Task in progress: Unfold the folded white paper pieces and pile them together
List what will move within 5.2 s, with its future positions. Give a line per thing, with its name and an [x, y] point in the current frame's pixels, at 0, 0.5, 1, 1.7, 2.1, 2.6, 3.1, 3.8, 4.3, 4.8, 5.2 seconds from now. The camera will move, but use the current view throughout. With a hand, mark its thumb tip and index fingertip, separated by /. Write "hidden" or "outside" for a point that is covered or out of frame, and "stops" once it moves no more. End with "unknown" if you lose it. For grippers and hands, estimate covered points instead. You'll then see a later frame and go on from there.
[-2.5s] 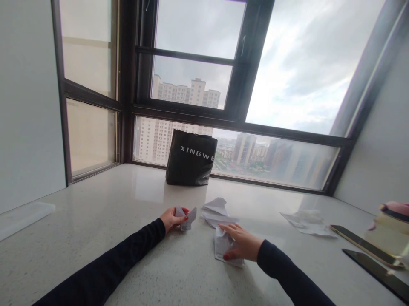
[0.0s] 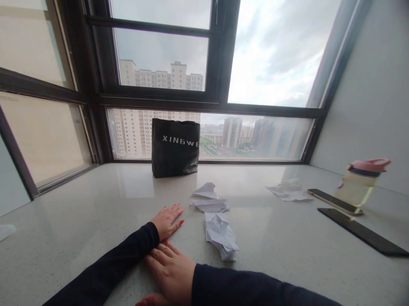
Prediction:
bunch of creased white paper pieces: [208, 199] [208, 199] [208, 199] [208, 199] [208, 199] [200, 201] [187, 201] [186, 200] [180, 202] [188, 204] [186, 204]
stack of folded white paper: [221, 237] [221, 237] [221, 237] [221, 237] [221, 237] [221, 235] [184, 228] [185, 236] [185, 236] [188, 239] [182, 231]

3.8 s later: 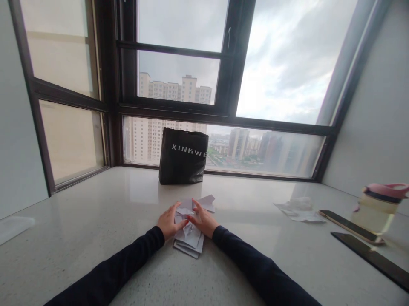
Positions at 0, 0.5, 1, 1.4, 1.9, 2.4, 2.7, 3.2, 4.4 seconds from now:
bunch of creased white paper pieces: [194, 209] [189, 211] [195, 214] [193, 213] [185, 216] [186, 216] [190, 216] [184, 212] [190, 217]
stack of folded white paper: [189, 242] [189, 242] [194, 250] [187, 241] stops
left hand: [185, 220]/[181, 205] [171, 206]/[171, 196] [189, 233]/[189, 214] [181, 221]/[182, 210] [169, 207]/[175, 201] [181, 219]/[180, 203] [181, 221]/[178, 205] [165, 212]/[179, 201] [186, 227]/[189, 224]
right hand: [190, 216]/[192, 199] [204, 205]/[199, 199] [205, 215]/[202, 208] [206, 207]/[199, 201] [198, 209]/[199, 199] [196, 217]/[192, 213] [206, 206]/[200, 205] [193, 219]/[199, 202] [210, 205]/[203, 199]

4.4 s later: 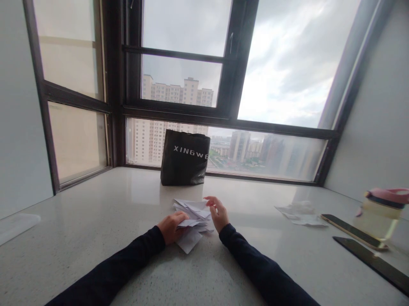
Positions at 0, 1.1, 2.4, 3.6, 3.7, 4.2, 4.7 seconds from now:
bunch of creased white paper pieces: [194, 216] [191, 212] [167, 218] [145, 214] [142, 214] [137, 216] [139, 216]
left hand: [188, 228]/[191, 225] [171, 207]/[170, 201] [206, 260]/[215, 246] [166, 221]/[178, 215] [164, 220]/[175, 214] [181, 219]/[183, 213] [184, 225]/[187, 215]
right hand: [211, 206]/[204, 200] [205, 204]/[201, 207] [201, 210]/[195, 209] [197, 220]/[194, 213] [197, 219]/[194, 213] [193, 211]/[190, 205] [164, 198]/[164, 195]

